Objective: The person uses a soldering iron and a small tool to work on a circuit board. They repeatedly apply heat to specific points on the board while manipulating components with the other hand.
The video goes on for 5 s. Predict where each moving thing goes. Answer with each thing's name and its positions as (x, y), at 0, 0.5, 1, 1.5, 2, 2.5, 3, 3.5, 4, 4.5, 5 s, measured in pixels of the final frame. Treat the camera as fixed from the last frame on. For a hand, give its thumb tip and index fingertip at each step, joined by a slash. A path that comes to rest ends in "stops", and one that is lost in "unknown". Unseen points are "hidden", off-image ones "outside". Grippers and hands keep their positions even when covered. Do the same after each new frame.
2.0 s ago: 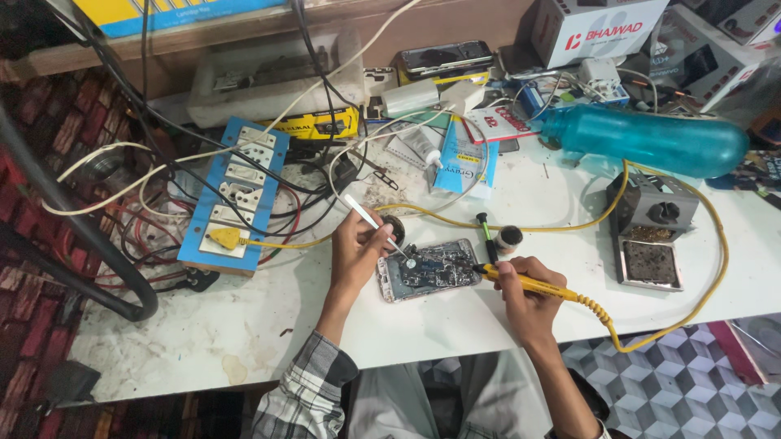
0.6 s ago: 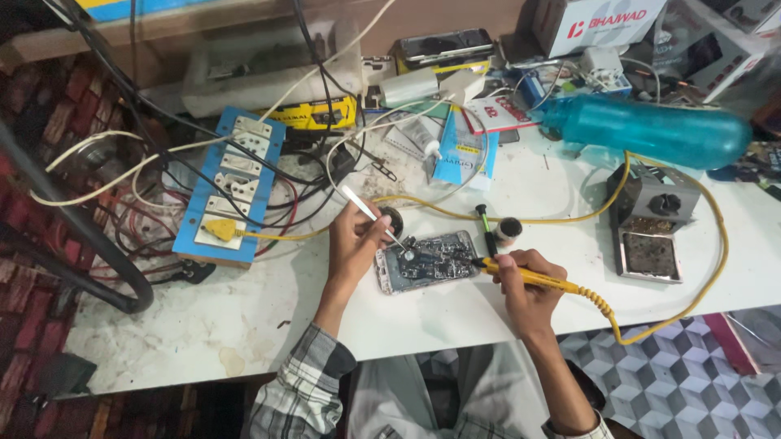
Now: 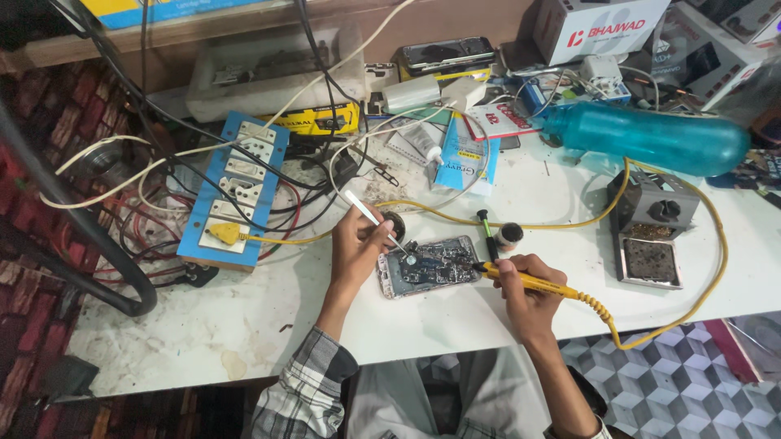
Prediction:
yellow soldering iron: (527, 280) (527, 281) (526, 281) (526, 282) (527, 282) (526, 283) (525, 284) (521, 292) (511, 305) (511, 311) (520, 287)
right hand: (505, 260)/(499, 269) (504, 261)/(498, 268) (503, 261)/(498, 270) (503, 262)/(498, 270) (503, 263)/(499, 270) (502, 262)/(498, 272) (503, 263)/(499, 272) (497, 270)/(498, 282) (483, 280)/(490, 289) (485, 284)/(491, 292) (498, 266)/(498, 270)

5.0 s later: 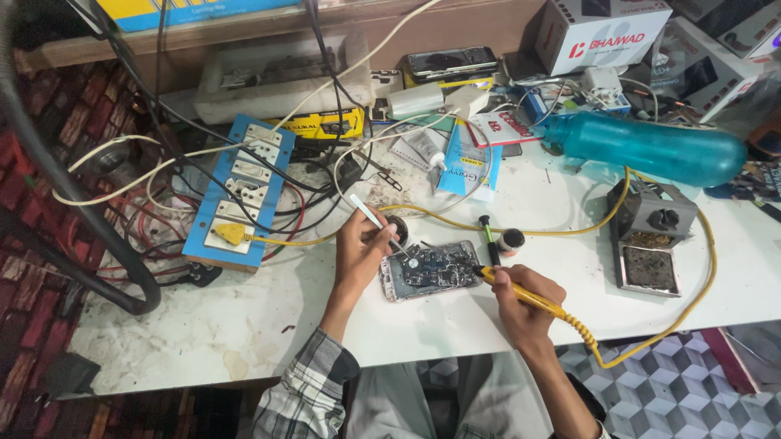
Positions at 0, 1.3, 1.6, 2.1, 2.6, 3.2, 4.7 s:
yellow soldering iron: (521, 293) (523, 291) (523, 291) (524, 293) (523, 296) (512, 303) (506, 307)
right hand: (500, 271)/(499, 275) (501, 271)/(496, 275) (501, 271)/(496, 276) (503, 273)/(500, 278) (503, 275)/(501, 284) (483, 284)/(487, 283) (477, 286)/(482, 288)

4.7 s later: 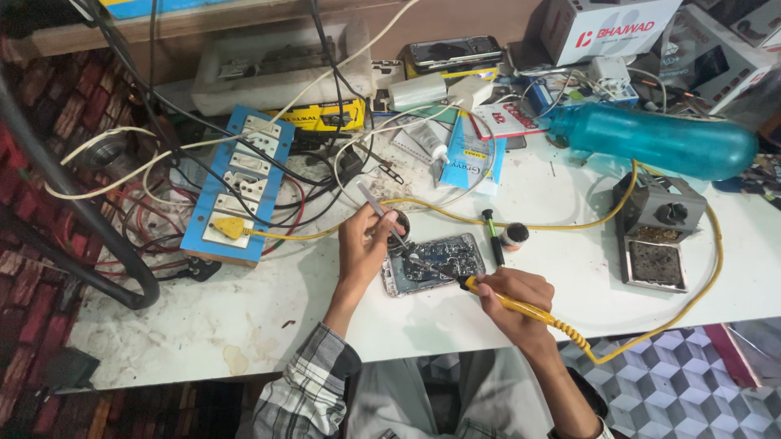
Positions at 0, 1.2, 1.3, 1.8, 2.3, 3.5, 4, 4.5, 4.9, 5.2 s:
yellow soldering iron: (509, 302) (539, 289) (538, 289) (538, 290) (536, 291) (539, 291) (560, 248) (548, 230) (574, 234) (560, 237)
left hand: (393, 214)/(395, 214) (391, 214)/(394, 217) (390, 214)/(392, 212) (388, 211)/(383, 210) stops
right hand: (479, 282)/(484, 283) (522, 267)/(515, 282) (521, 267)/(514, 282) (520, 267)/(513, 280) (517, 267)/(513, 282) (522, 267)/(516, 281) (541, 228)/(535, 245) (524, 216)/(523, 234) (553, 217)/(548, 235) (539, 222)/(539, 242)

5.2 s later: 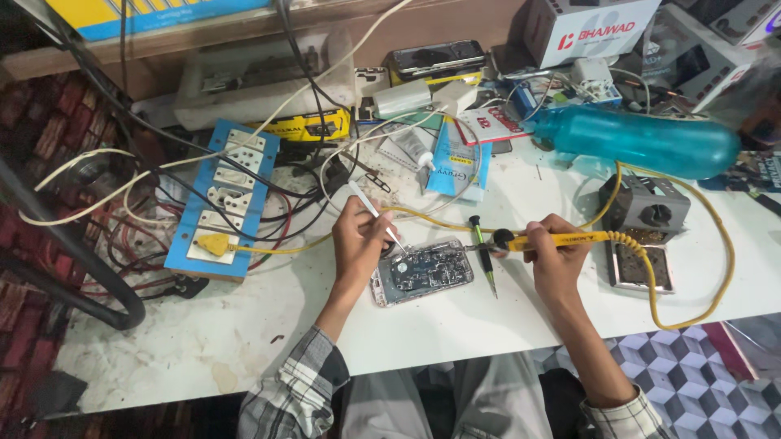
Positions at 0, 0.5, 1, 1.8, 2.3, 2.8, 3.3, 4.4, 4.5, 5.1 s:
yellow soldering iron: (555, 240) (553, 245) (553, 242) (552, 245) (550, 245) (547, 249) stops
right hand: (534, 225)/(535, 245) (533, 229)/(534, 249) (531, 227)/(532, 247) (531, 227)/(533, 249) (531, 227)/(529, 249) (527, 232)/(527, 255) (528, 233)/(529, 255) (524, 238)/(526, 259) (524, 238)/(525, 259) (519, 238)/(516, 252)

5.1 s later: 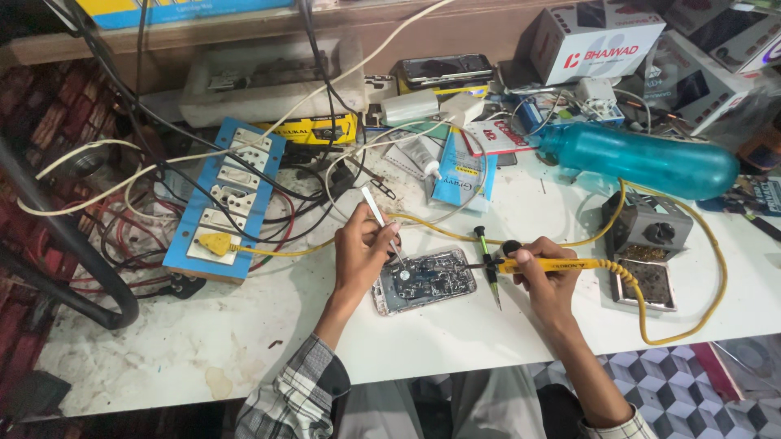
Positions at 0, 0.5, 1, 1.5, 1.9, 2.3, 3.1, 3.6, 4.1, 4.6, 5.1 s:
right hand: (520, 250)/(517, 263) (508, 260)/(513, 257) (503, 267)/(506, 254) (506, 255)/(504, 259) stops

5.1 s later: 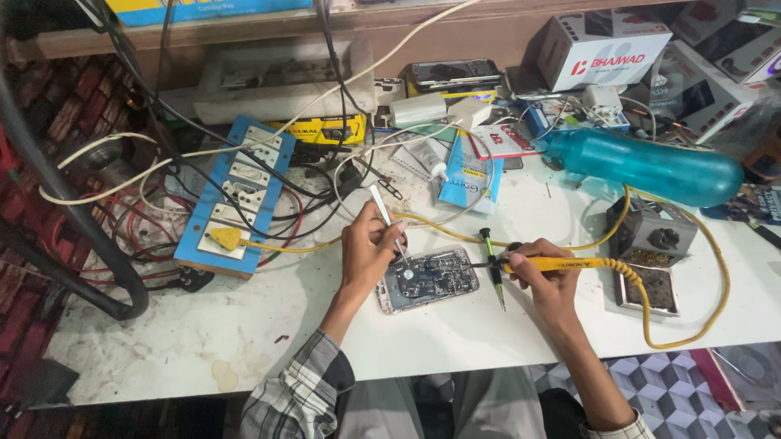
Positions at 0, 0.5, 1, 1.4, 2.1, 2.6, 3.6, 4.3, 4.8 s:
yellow soldering iron: (550, 263) (534, 270) (534, 268) (536, 267) (530, 268) (533, 266) (530, 265) (537, 262) (524, 268)
right hand: (515, 257)/(513, 262) (499, 262)/(498, 269) (502, 257)/(500, 267) (501, 256)/(501, 268) (496, 259)/(496, 269) (498, 256)/(497, 267) (496, 256)/(495, 267) (506, 252)/(502, 261) (490, 261)/(487, 265)

